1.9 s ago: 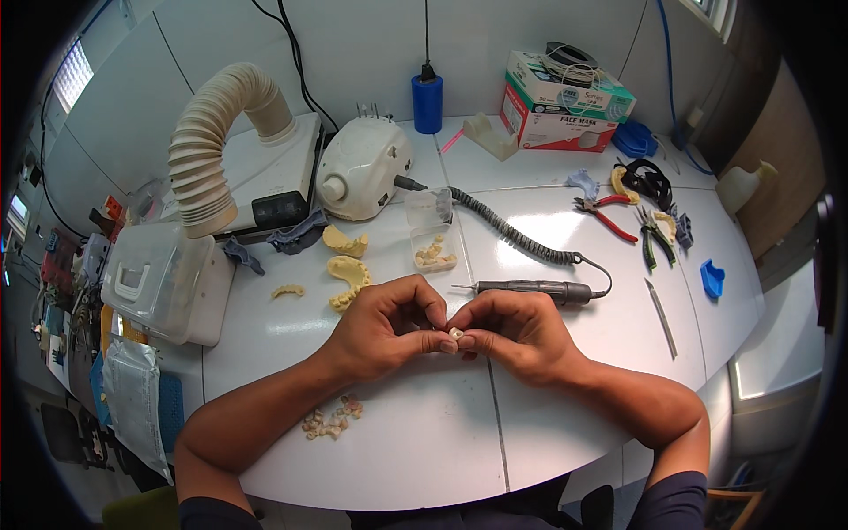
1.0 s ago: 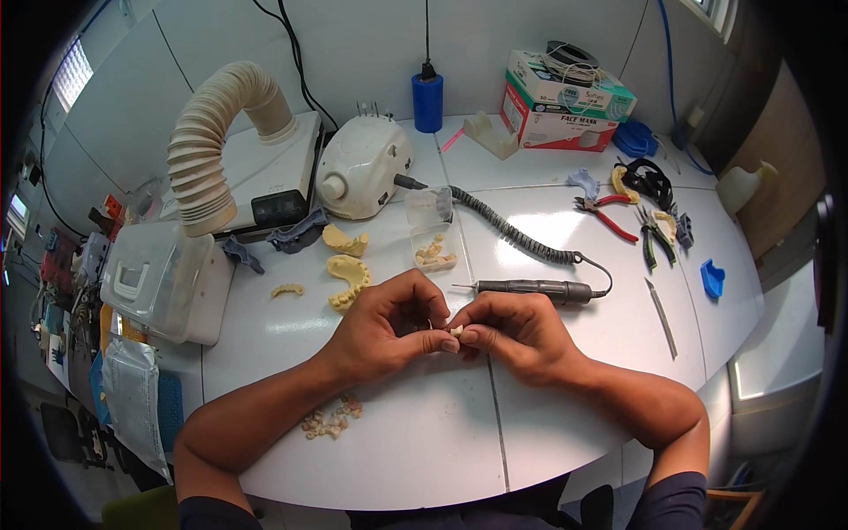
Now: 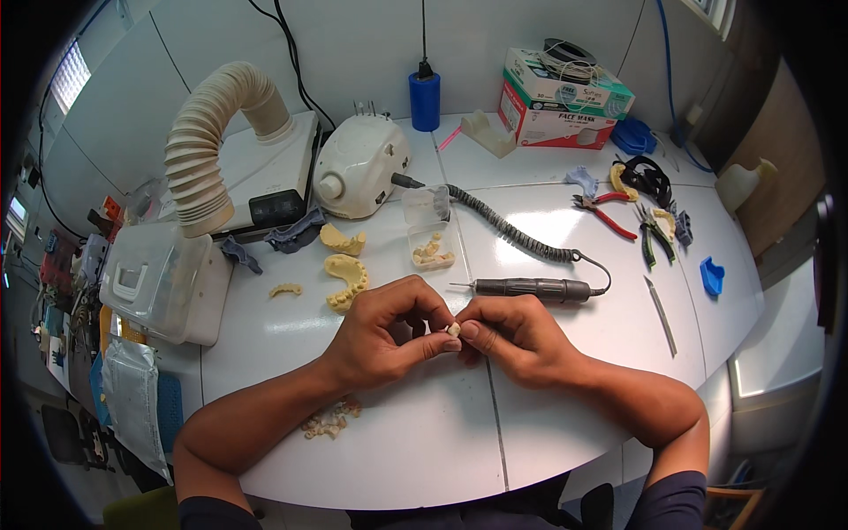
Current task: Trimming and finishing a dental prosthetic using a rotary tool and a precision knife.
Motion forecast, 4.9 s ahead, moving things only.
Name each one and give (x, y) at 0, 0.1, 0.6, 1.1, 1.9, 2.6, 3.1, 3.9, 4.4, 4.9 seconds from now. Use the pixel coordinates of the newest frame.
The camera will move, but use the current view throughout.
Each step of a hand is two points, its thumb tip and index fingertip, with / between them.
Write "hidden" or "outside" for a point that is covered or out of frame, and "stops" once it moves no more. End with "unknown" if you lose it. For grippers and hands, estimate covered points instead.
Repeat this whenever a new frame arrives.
small ivory dental prosthetic: (453, 329) (453, 327) (452, 325) (441, 316) (448, 302) (453, 293) (448, 286) (453, 291) (458, 307) (450, 310)
left hand: (448, 347)/(441, 328) (448, 348)/(443, 327) (446, 344)/(448, 323) (440, 324)/(441, 305) (454, 320)/(441, 301) (449, 300)/(456, 285) (448, 296)/(454, 279) (447, 300)/(451, 286) (457, 321)/(456, 302) (454, 322)/(456, 305)
right hand: (459, 330)/(452, 339) (460, 330)/(452, 342) (460, 328)/(454, 341) (469, 326)/(464, 329) (494, 284)/(496, 268) (497, 299)/(509, 266) (497, 302)/(509, 268) (495, 302)/(508, 270) (503, 300)/(516, 275) (515, 299)/(518, 278)

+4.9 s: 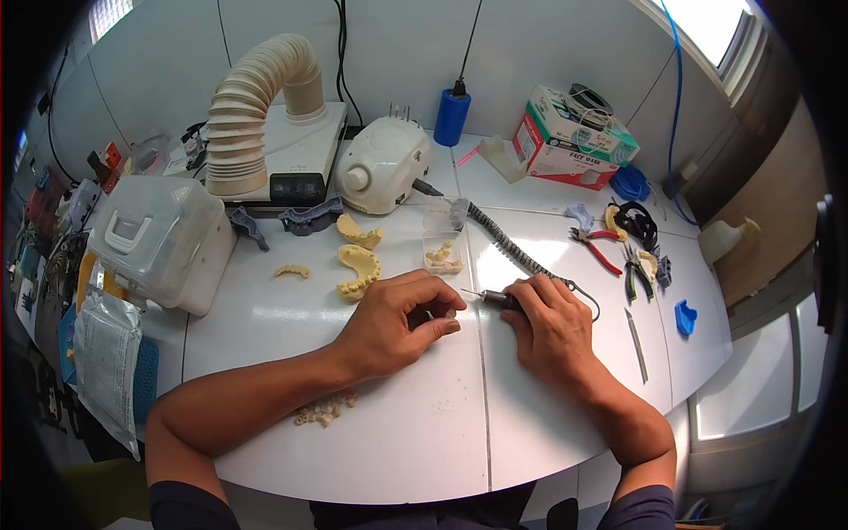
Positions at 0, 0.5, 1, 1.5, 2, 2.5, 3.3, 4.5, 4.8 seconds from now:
small ivory dental prosthetic: (450, 314) (445, 320) (447, 332) (447, 331) (449, 330) (448, 330) (449, 333) (449, 336) (452, 341)
black rotary handpiece with coiled cord: (518, 303) (519, 334) (515, 341) (515, 341) (517, 339) (517, 339) (516, 341) (514, 344) (512, 347)
left hand: (453, 326)/(457, 310) (442, 331)/(442, 313) (440, 343)/(443, 327) (440, 342)/(442, 326) (446, 343)/(448, 323) (441, 342)/(441, 326) (445, 344)/(444, 328) (444, 348)/(450, 332) (445, 352)/(451, 336)
right hand: (508, 312)/(514, 293) (499, 345)/(508, 325) (496, 352)/(507, 333) (497, 353)/(507, 333) (498, 352)/(507, 331) (497, 352)/(506, 332) (497, 352)/(506, 332) (495, 357)/(500, 330) (494, 361)/(496, 328)

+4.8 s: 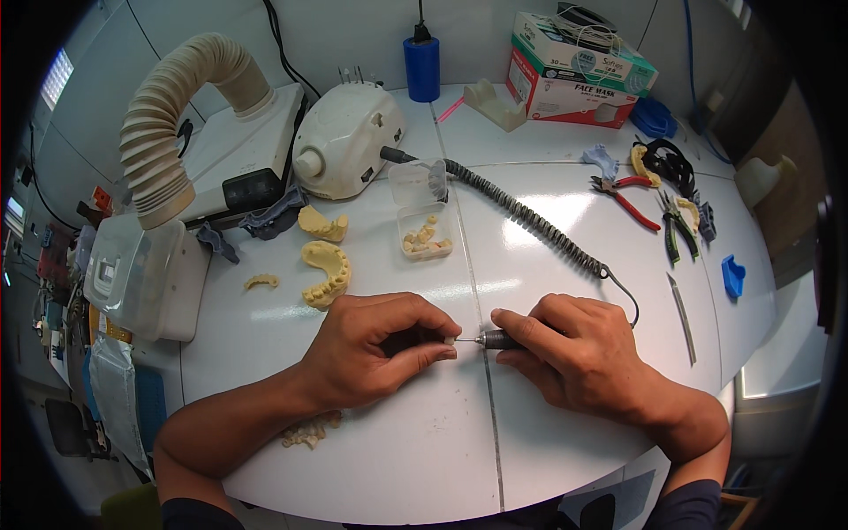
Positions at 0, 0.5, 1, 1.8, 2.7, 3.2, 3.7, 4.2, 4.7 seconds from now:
black rotary handpiece with coiled cord: (527, 341) (526, 343) (528, 343) (527, 343) (569, 133) (514, 91) (501, 95) (508, 104) (508, 104)
left hand: (443, 354)/(447, 335) (441, 357)/(442, 338) (437, 355)/(436, 340) (443, 356)/(443, 340) (461, 323)/(456, 310) (475, 328)/(467, 316) (476, 332)/(470, 318) stops
right hand: (505, 360)/(503, 320) (507, 357)/(495, 315) (507, 358)/(495, 316) (514, 355)/(494, 317) (559, 148)/(565, 125) (515, 97)/(516, 90) (493, 91)/(498, 80) (384, 159)/(348, 125) (364, 148)/(363, 138)

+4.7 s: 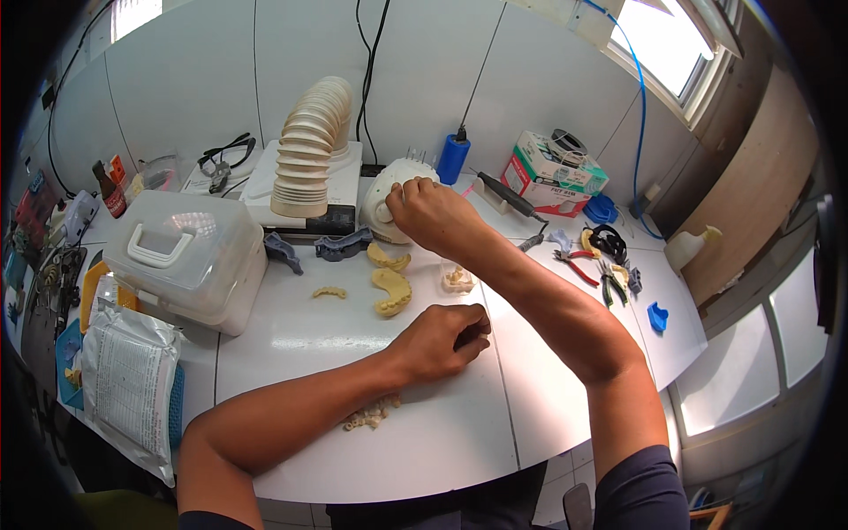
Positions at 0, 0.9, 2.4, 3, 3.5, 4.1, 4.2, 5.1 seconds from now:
silver precision knife: hidden (613, 334) (496, 335) stops
left hand: (485, 343)/(480, 332) (474, 336)/(470, 326) (455, 346)/(457, 327) (454, 351)/(457, 334) (458, 350)/(460, 335) (462, 349)/(461, 332) (463, 348)/(462, 331) (452, 343)/(460, 330)
right hand: (410, 209)/(412, 201) (612, 336)/(617, 329) (498, 345)/(497, 335) (494, 346)/(493, 331) (497, 346)/(499, 335) stops

